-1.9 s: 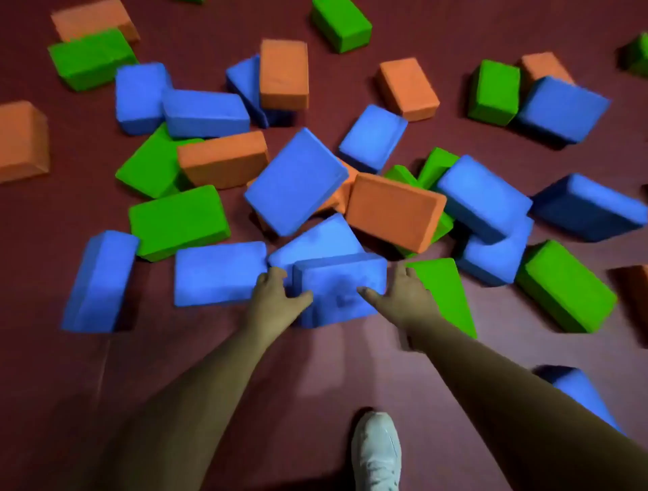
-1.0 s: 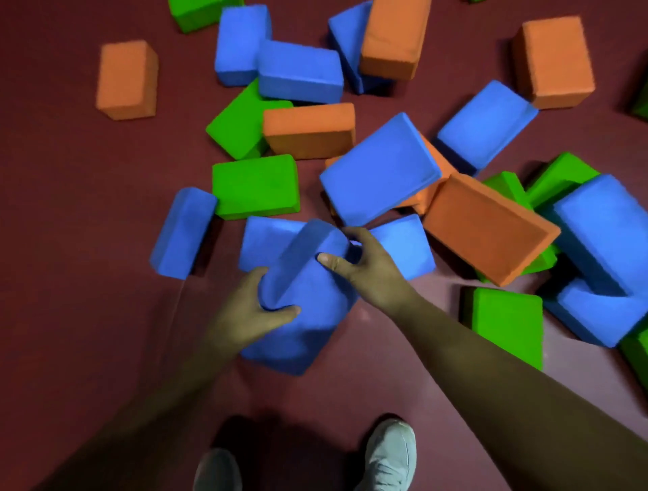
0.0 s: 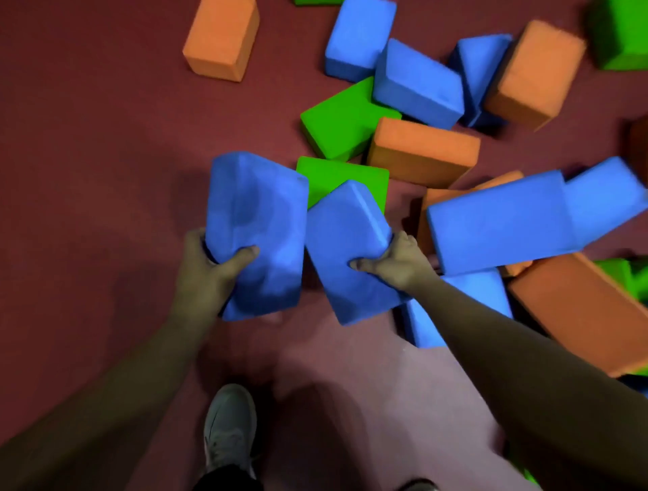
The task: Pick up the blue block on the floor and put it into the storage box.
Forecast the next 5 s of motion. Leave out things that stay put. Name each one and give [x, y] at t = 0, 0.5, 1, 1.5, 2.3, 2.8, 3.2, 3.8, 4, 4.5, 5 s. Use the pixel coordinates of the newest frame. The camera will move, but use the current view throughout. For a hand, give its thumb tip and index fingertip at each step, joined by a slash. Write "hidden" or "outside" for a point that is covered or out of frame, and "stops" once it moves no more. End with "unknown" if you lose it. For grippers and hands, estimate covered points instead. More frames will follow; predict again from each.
blue foam block: [257, 235] hidden hidden hidden hidden hidden hidden outside outside outside outside
blue foam block: [354, 253] hidden hidden hidden hidden hidden hidden outside outside outside outside

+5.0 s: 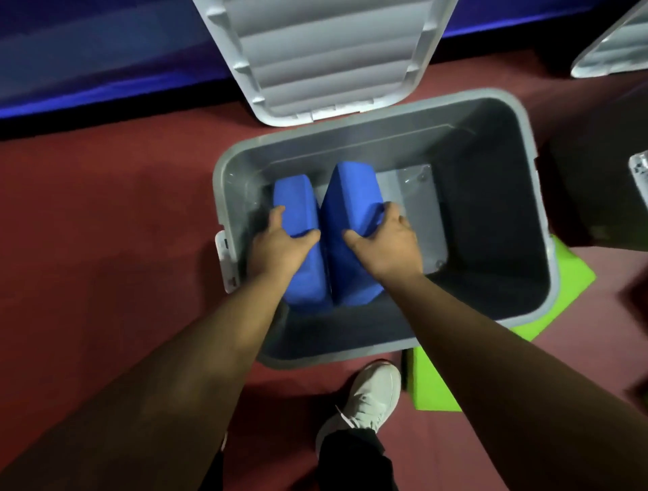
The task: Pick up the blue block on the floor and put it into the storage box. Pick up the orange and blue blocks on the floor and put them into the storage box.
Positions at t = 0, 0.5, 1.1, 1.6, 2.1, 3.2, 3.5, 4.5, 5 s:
blue foam block: [301, 241] [291, 280] stops
blue foam block: [352, 233] [340, 276] stops
left hand: [315, 227]/[280, 203] [299, 194]/[278, 183] unknown
right hand: [345, 230]/[381, 211] [399, 193]/[428, 188] unknown

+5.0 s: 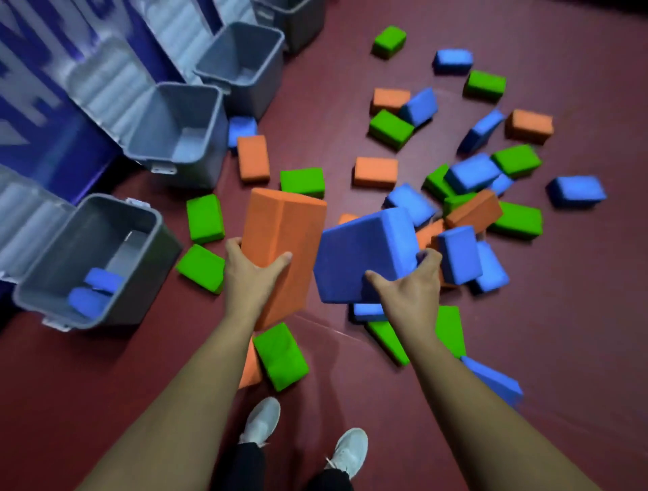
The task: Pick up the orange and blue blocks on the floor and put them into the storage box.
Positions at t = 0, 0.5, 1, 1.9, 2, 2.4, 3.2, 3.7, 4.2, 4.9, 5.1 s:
orange foam block: [280, 253] outside outside outside outside [54, 219] [117, 243] stops
blue foam block: [366, 256] [122, 262] outside outside outside [87, 206] [133, 236] stops
left hand: [289, 254]/[246, 243] outside outside outside outside [60, 228]/[39, 221] [63, 216]/[61, 214] outside outside outside/[311, 481] [385, 459]/[385, 441]
right hand: [367, 273]/[414, 256] [101, 293]/[214, 238] outside outside outside [75, 215]/[96, 204] [95, 215]/[114, 213] outside outside outside outside

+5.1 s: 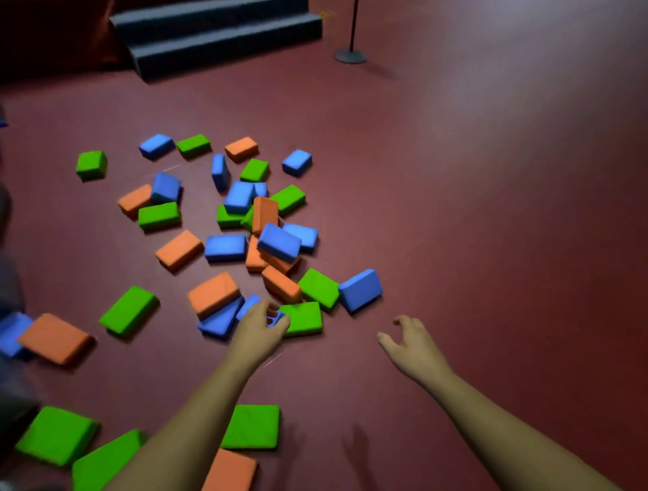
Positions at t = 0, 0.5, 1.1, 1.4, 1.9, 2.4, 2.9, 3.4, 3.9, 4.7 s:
orange foam block: [281, 283] [281, 283] [281, 283] [282, 284] [278, 283] [242, 231] [208, 163] [246, 361] outside outside
blue foam block: [278, 243] [278, 243] [278, 243] [278, 242] [278, 240] [274, 194] [249, 143] [225, 251] outside outside
left hand: [286, 320]/[280, 316] [273, 246]/[268, 249] [284, 252]/[277, 256] [286, 273]/[269, 276] [283, 274]/[263, 273] [250, 222]/[220, 218] [217, 156]/[165, 146] [259, 336]/[200, 385] unknown
right hand: [379, 335]/[393, 327] [324, 225]/[332, 223] [296, 233]/[302, 230] [291, 254]/[301, 251] [288, 249]/[289, 250] [281, 192]/[292, 186] [269, 132]/[278, 117] [266, 227]/[253, 203] outside outside

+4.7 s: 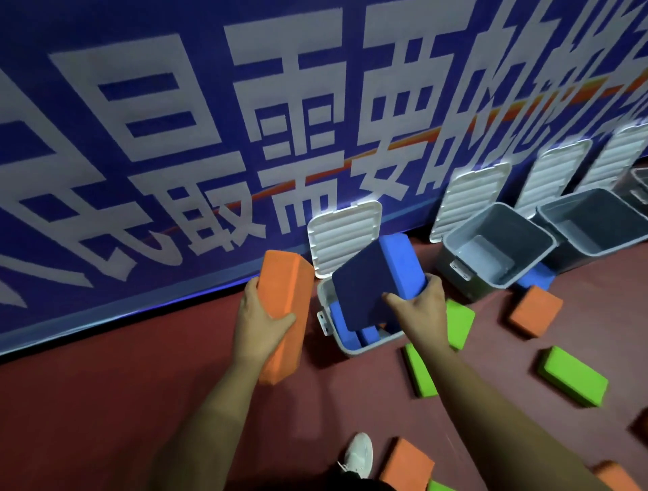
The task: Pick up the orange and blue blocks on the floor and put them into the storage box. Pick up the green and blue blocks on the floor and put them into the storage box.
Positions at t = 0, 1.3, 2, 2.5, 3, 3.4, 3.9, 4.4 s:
orange foam block: [283, 316] [366, 289] [363, 285] [353, 286] stops
blue foam block: [378, 282] [382, 304] [377, 296] [371, 297] stops
left hand: [294, 314]/[259, 276] [379, 281]/[370, 265] [372, 266]/[369, 260] [424, 172]/[425, 167] [557, 261]/[565, 250] outside outside unknown
right hand: [385, 294]/[413, 279] [391, 283]/[402, 293] [394, 269]/[403, 279] [454, 197]/[467, 205] [610, 364]/outside outside unknown

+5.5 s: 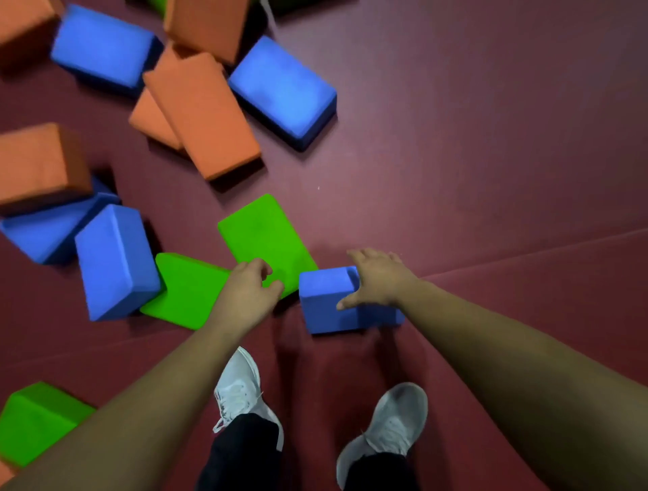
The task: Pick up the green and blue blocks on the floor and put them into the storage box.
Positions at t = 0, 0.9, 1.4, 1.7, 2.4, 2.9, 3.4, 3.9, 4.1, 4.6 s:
green foam block: [267, 243] [270, 246] [187, 169] hidden hidden hidden hidden hidden hidden hidden
blue foam block: [346, 300] [342, 242] [328, 197] outside hidden hidden hidden hidden hidden hidden
left hand: [275, 284]/[269, 277] [270, 250]/[238, 251] [184, 175]/[137, 153] unknown
right hand: [337, 306]/[351, 252] [319, 241]/[352, 227] [282, 168]/[347, 160] unknown

